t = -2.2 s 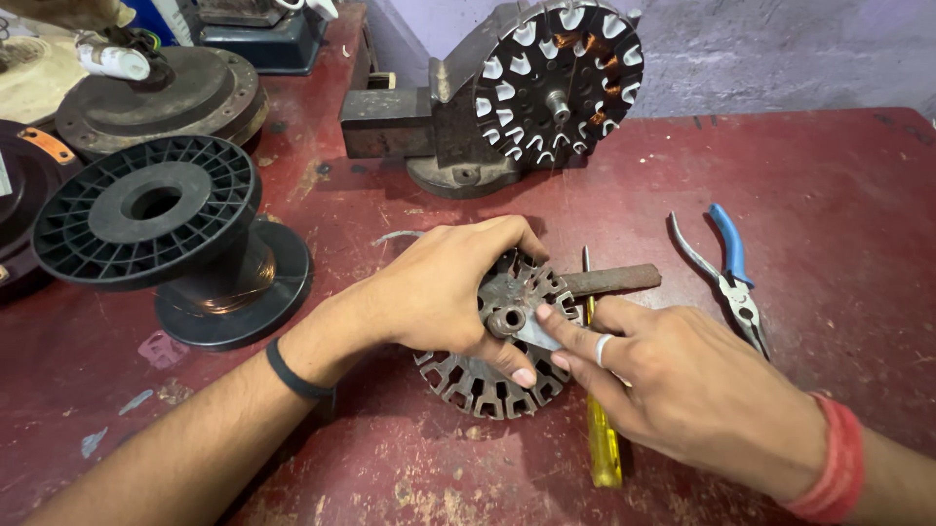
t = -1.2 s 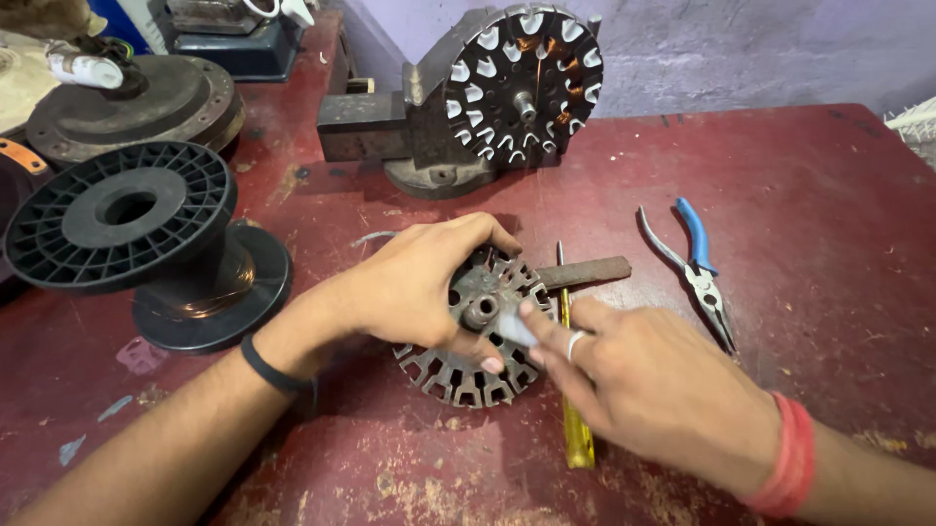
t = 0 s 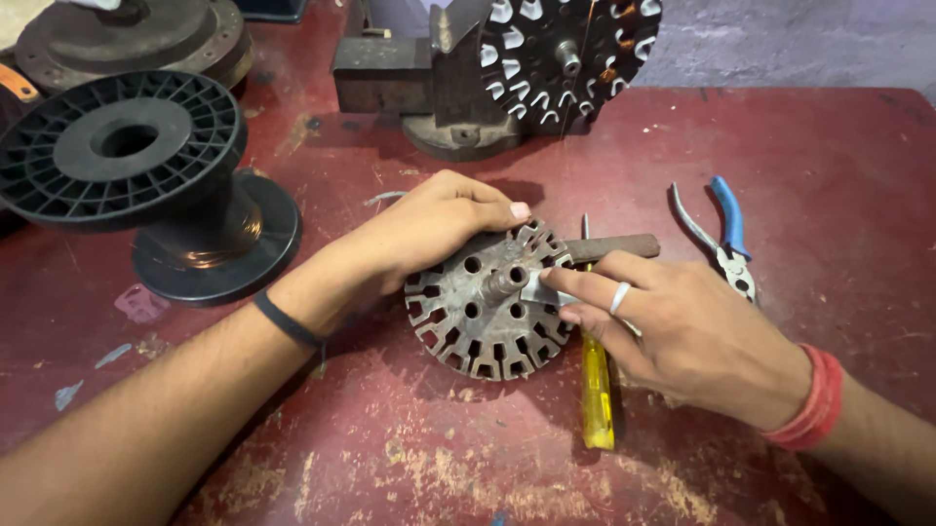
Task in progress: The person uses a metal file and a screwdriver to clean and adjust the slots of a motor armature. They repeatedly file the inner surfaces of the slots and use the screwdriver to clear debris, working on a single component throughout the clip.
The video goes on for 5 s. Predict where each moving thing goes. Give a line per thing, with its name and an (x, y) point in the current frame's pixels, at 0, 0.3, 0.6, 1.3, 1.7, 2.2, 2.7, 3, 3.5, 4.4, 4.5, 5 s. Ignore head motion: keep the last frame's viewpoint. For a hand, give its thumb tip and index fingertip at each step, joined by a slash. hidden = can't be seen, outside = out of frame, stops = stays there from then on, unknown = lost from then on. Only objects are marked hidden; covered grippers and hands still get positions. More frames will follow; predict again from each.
wide steel hacksaw blade: (563, 300) (567, 284) (533, 312) (562, 282) (564, 299) (560, 294) (605, 315) (609, 316) (561, 320) (551, 279) (521, 259) (563, 282)
left hand: (521, 211)/(531, 234) (524, 221)/(532, 240) (522, 221)/(527, 236) (526, 226)/(527, 237) (527, 225)/(528, 229) (524, 222)/(521, 230) (530, 226)/(527, 225) (533, 227)/(529, 236) (523, 219)/(531, 221) (524, 218)/(537, 234) (525, 214)/(540, 231) (515, 207)/(540, 236)
right hand: (579, 323)/(548, 278) (572, 323)/(525, 279) (585, 331)/(530, 298) (576, 328)/(523, 287) (564, 324)/(526, 284) (564, 332)/(536, 286) (585, 323)/(535, 276) (581, 313)/(527, 278) (563, 342)/(538, 292) (545, 316)/(527, 264) (542, 307)/(526, 261) (553, 323)/(539, 275)

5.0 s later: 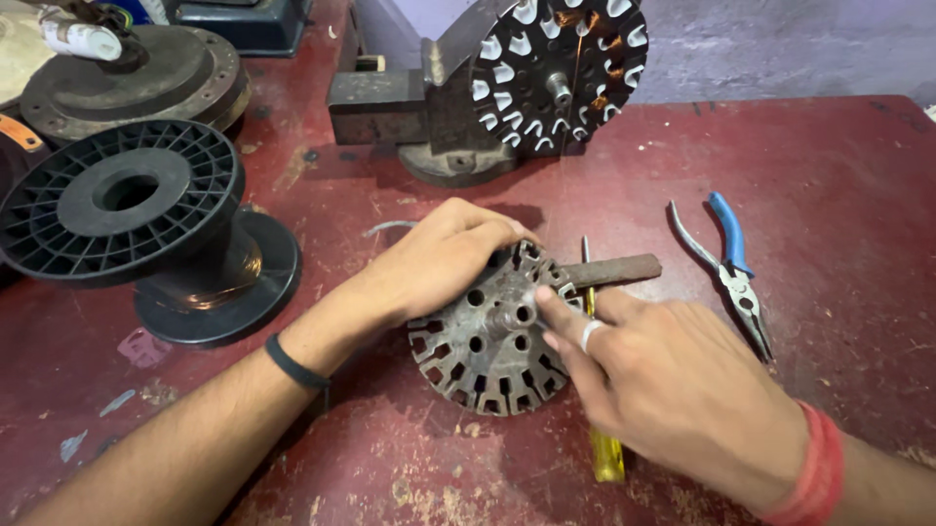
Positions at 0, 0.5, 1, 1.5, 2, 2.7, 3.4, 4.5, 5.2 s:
wide steel hacksaw blade: (563, 304) (531, 294) (545, 296) (556, 298) (552, 299) (609, 298) (629, 224) (594, 305) (572, 311)
left hand: (512, 232)/(539, 258) (503, 204)/(527, 257) (504, 204)/(526, 256) (501, 202)/(528, 255) (507, 210)/(522, 254) (484, 259)/(538, 238) (471, 198)/(533, 228) (505, 265)/(544, 234) (515, 265)/(531, 233)
right hand: (556, 346)/(539, 297) (551, 343)/(536, 297) (558, 338)/(550, 307) (550, 338)/(536, 293) (570, 344)/(555, 289) (585, 303)/(569, 256) (634, 247)/(642, 198) (579, 325)/(566, 280) (560, 331)/(544, 289)

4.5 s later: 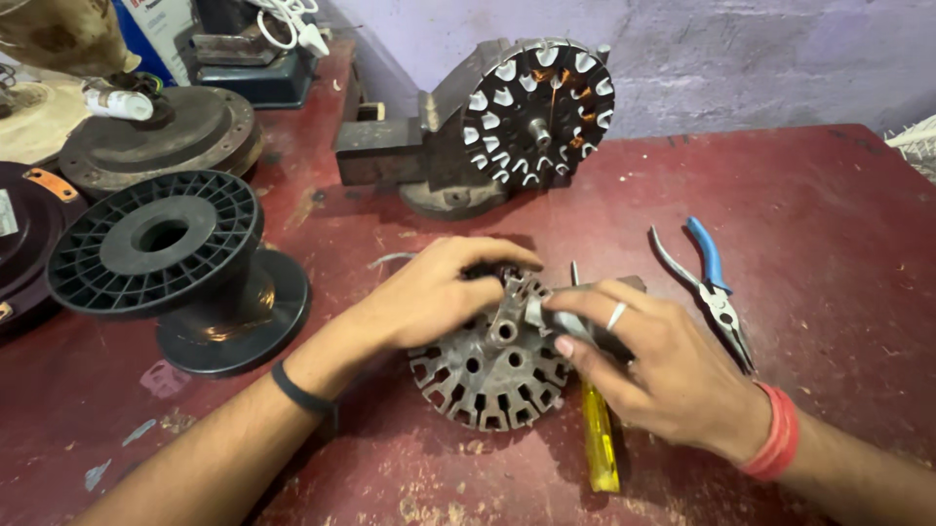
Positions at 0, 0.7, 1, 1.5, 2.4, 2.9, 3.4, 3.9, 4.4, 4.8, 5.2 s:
wide steel hacksaw blade: (578, 327) (559, 334) (557, 332) (562, 332) (587, 316) (573, 320) (547, 309) (547, 296) (550, 315) (548, 309) (560, 325)
right hand: (565, 346)/(552, 305) (549, 353)/(534, 314) (546, 350)/(532, 310) (548, 346)/(533, 309) (569, 331)/(564, 298) (581, 360)/(527, 304) (555, 361)/(523, 301) (553, 347)/(524, 285) (551, 359)/(529, 308) (550, 358)/(533, 308) (560, 364)/(544, 312)

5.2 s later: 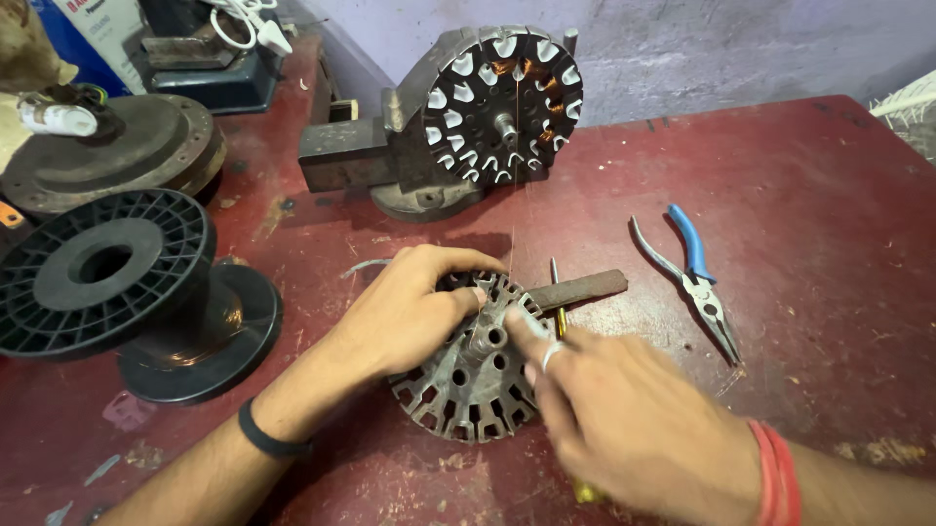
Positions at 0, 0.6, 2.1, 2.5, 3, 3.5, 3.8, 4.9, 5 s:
wide steel hacksaw blade: (537, 327) (530, 333) (522, 303) (526, 320) (536, 321) (620, 214) (643, 183) (576, 231) (564, 238)
left hand: (484, 298)/(497, 271) (480, 297)/(496, 271) (477, 297)/(494, 271) (476, 295)/(493, 268) (476, 295)/(494, 270) (459, 297)/(499, 275) (487, 313)/(499, 272) (492, 315)/(509, 271) (496, 313)/(511, 267)
right hand: (538, 369)/(521, 314) (532, 377)/(510, 320) (531, 356)/(514, 312) (530, 361)/(510, 310) (522, 342)/(503, 293) (614, 222)/(580, 196) (608, 215)/(596, 219) (535, 271)/(538, 268) (525, 287)/(526, 282)

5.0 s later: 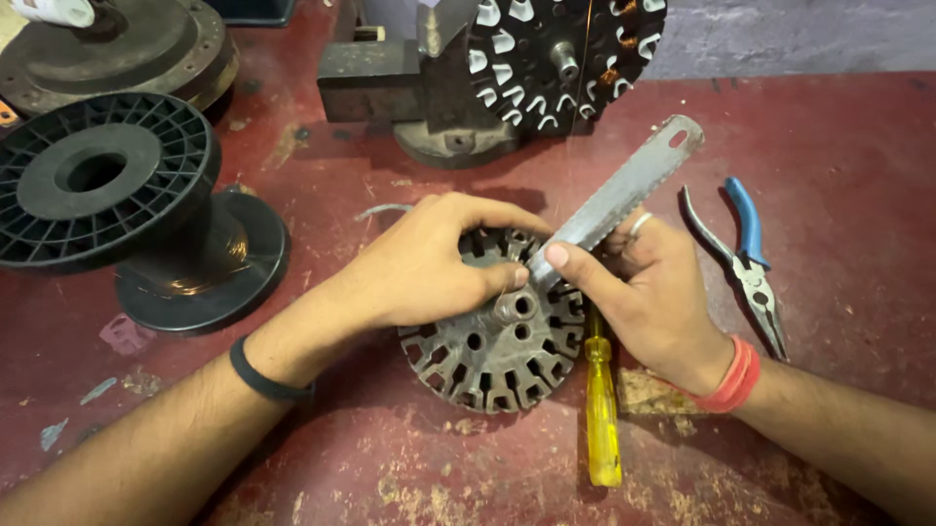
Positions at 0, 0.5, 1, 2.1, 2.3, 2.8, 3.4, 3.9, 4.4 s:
wide steel hacksaw blade: (616, 199) (628, 196) (624, 194) (621, 185) (620, 186) (619, 187) (614, 197) (612, 198) (620, 180)
left hand: (529, 277)/(549, 227) (521, 277)/(546, 238) (524, 275)/(545, 235) (525, 273)/(542, 230) (525, 275)/(544, 229) (524, 272)/(544, 229) (522, 272)/(542, 232) (516, 256)/(544, 225) (510, 256)/(546, 228)
right hand: (563, 251)/(564, 246) (568, 239)/(560, 254) (567, 238)/(562, 261) (567, 239)/(557, 259) (564, 240)/(551, 259) (566, 239)/(558, 259) (562, 245)/(553, 260) (558, 237)/(545, 251) (562, 242)/(553, 253)

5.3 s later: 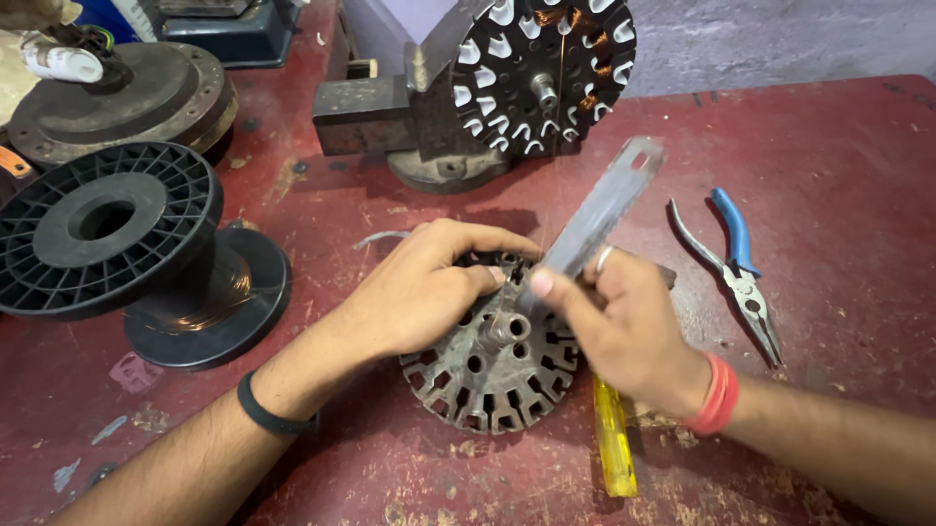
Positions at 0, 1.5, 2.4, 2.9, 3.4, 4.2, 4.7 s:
wide steel hacksaw blade: (591, 225) (603, 212) (608, 237) (593, 393) (605, 377) (613, 393) (613, 394)
rusty flat metal file: (658, 275) hidden (595, 252) stops
right hand: (542, 258)/(531, 268) (543, 272)/(539, 292) (552, 294)/(553, 300) (544, 341)/(554, 325) (544, 349)/(553, 326) (544, 345)/(558, 331) (541, 349)/(559, 338)

